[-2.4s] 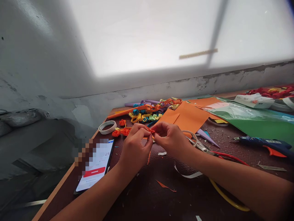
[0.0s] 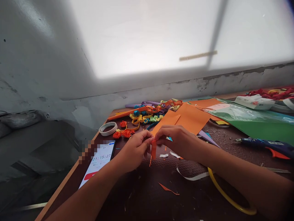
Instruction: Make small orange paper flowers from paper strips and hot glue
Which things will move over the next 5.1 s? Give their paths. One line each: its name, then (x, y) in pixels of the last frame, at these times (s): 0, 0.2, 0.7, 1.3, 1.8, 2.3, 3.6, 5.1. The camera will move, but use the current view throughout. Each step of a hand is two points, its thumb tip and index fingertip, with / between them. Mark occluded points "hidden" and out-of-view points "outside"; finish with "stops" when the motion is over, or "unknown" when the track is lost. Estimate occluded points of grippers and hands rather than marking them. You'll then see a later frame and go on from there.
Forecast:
small orange folded strip flower: (153, 146) (154, 148) (152, 149) (155, 142) (153, 141) (150, 132) (156, 134) (152, 130)
left hand: (156, 138)/(155, 145) (157, 140)/(154, 146) (157, 139)/(154, 146) (157, 136)/(154, 139) (154, 130)/(152, 136) (146, 134)/(149, 135) (150, 138)/(157, 141) (148, 133)/(149, 128)
right hand: (158, 140)/(155, 144) (157, 142)/(157, 145) (157, 142)/(156, 146) (165, 141)/(158, 144) (160, 142)/(155, 141) (158, 127)/(158, 132) (156, 134)/(158, 138) (160, 131)/(157, 130)

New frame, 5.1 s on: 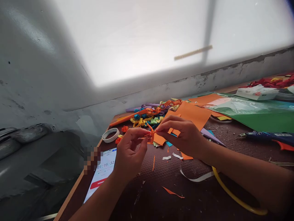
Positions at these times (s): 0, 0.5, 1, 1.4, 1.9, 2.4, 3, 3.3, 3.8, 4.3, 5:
small orange folded strip flower: (151, 134) (152, 137) (151, 136) (150, 136) (151, 140) (153, 139) (153, 141) (155, 141) (156, 144) (156, 147) (155, 152)
left hand: (148, 138)/(147, 133) (152, 140)/(148, 137) (151, 138)/(150, 136) (147, 134)/(153, 133) (151, 137)/(153, 134) (152, 138)/(154, 136) (152, 140)/(153, 141) (156, 146)/(155, 139) (158, 148)/(155, 143) (157, 150)/(157, 150) (156, 153)/(156, 151)
right hand: (158, 134)/(155, 134) (157, 140)/(157, 139) (156, 143)/(159, 147) (157, 139)/(158, 141) (155, 144)/(157, 141) (155, 146)/(156, 137) (155, 146)/(156, 139) (158, 146)/(159, 140) (157, 149)/(159, 143) (158, 153)/(161, 148) (157, 158)/(159, 149)

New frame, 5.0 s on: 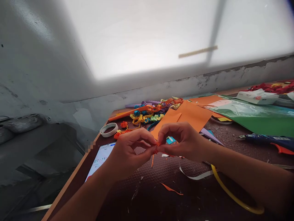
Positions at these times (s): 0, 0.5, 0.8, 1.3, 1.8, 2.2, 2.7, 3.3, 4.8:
small orange folded strip flower: (157, 147) (157, 145) (156, 141) (155, 146) (152, 134) (154, 134) (152, 133) (154, 131) (154, 131)
left hand: (157, 148)/(158, 147) (156, 144)/(156, 147) (155, 142)/(155, 145) (156, 139)/(157, 136) (149, 135)/(151, 137) (153, 137)/(157, 139) (152, 137)/(155, 142) (153, 138)/(158, 143) (153, 138)/(156, 140)
right hand: (158, 154)/(160, 145) (158, 149)/(163, 143) (158, 143)/(158, 140) (163, 145)/(162, 147) (155, 132)/(154, 136) (154, 132)/(155, 138) (153, 133)/(155, 140) (154, 131)/(155, 137) (156, 136)/(157, 137)

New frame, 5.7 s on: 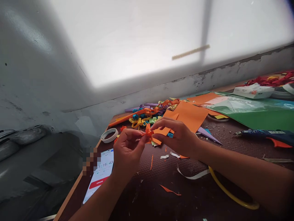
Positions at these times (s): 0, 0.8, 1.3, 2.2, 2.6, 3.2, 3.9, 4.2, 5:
small orange folded strip flower: (149, 133) (151, 134) (154, 135) (150, 134) (150, 134) (150, 135) (153, 134) (152, 133) (154, 136)
left hand: (147, 136)/(142, 135) (147, 136)/(152, 134) (149, 139)/(155, 137) (147, 137)/(151, 130) (150, 140)/(153, 136) (151, 141)/(152, 143) (152, 142)/(153, 146) (150, 141)/(149, 144) (149, 140)/(150, 137)
right hand: (153, 135)/(151, 133) (154, 132)/(153, 132) (154, 131)/(156, 125) (153, 139)/(153, 139) (154, 137)/(155, 139) (150, 138)/(152, 140) (153, 136)/(157, 139) (154, 131)/(154, 133) (154, 131)/(155, 125)

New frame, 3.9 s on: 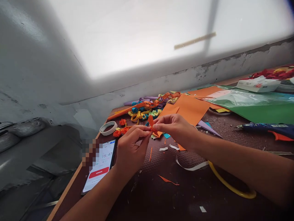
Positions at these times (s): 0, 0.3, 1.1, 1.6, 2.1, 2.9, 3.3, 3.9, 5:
small orange folded strip flower: (152, 126) (151, 125) (153, 128) (150, 133) (149, 130) (151, 132) (150, 132) (151, 131) (149, 130)
left hand: (151, 134)/(151, 138) (148, 134)/(147, 136) (148, 132)/(149, 129) (149, 133)/(149, 129) (147, 128)/(146, 130) (150, 134)/(151, 132) (149, 132)/(152, 129) (151, 131)/(151, 129) (153, 133)/(152, 128)
right hand: (152, 128)/(156, 131) (153, 122)/(153, 124) (153, 122)/(154, 117) (154, 134)/(152, 131) (152, 130)/(154, 129) (150, 128)/(153, 132) (150, 129)/(150, 131) (151, 132)/(147, 121) (152, 132)/(148, 127)

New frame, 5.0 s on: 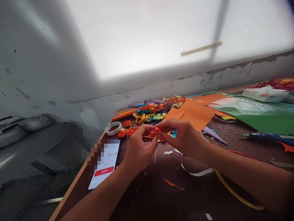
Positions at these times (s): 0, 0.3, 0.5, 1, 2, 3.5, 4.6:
left hand: (160, 135)/(158, 131) (158, 136)/(159, 131) (158, 136)/(160, 128) (155, 134)/(159, 135) (160, 138)/(160, 127) (165, 138)/(162, 128) (160, 137)/(157, 125)
right hand: (159, 134)/(155, 129) (160, 132)/(155, 130) (160, 131)/(156, 128) (160, 134)/(157, 135) (161, 132)/(156, 134) (159, 133)/(159, 134) (160, 138)/(158, 137)

